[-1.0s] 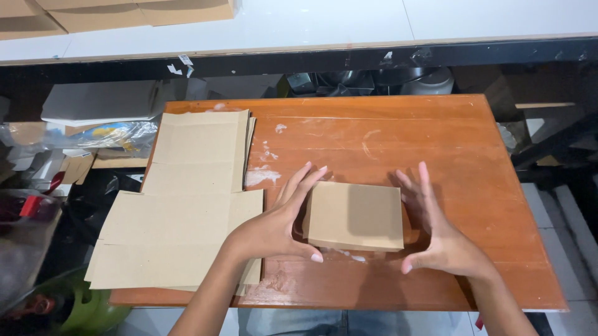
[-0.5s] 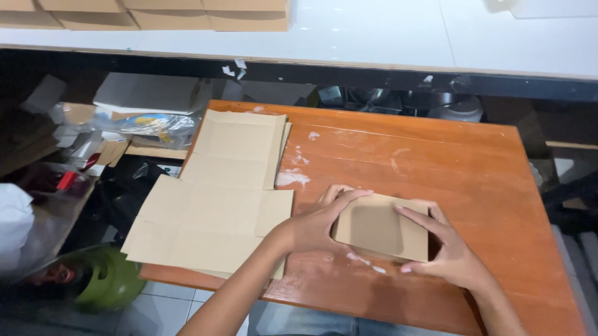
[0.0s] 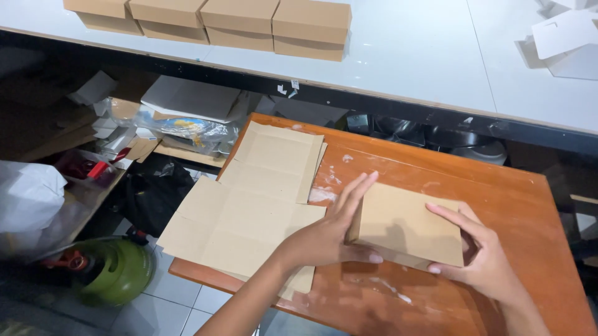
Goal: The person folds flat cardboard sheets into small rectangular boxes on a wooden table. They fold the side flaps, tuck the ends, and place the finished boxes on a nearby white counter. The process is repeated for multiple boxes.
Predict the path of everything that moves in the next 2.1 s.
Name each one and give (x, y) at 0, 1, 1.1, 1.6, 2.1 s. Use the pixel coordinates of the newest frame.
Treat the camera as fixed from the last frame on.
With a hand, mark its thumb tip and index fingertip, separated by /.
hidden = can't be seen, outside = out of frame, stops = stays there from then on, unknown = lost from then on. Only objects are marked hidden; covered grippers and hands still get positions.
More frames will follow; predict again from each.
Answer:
folded brown cardboard box: (409, 227) outside outside outside outside
left hand: (382, 261)/(375, 176) (222, 203)/(218, 195) (232, 197)/(219, 192) (228, 206)/(231, 202) (239, 211)/(236, 203)
right hand: (428, 268)/(428, 208) outside outside outside (328, 55)/(317, 6)

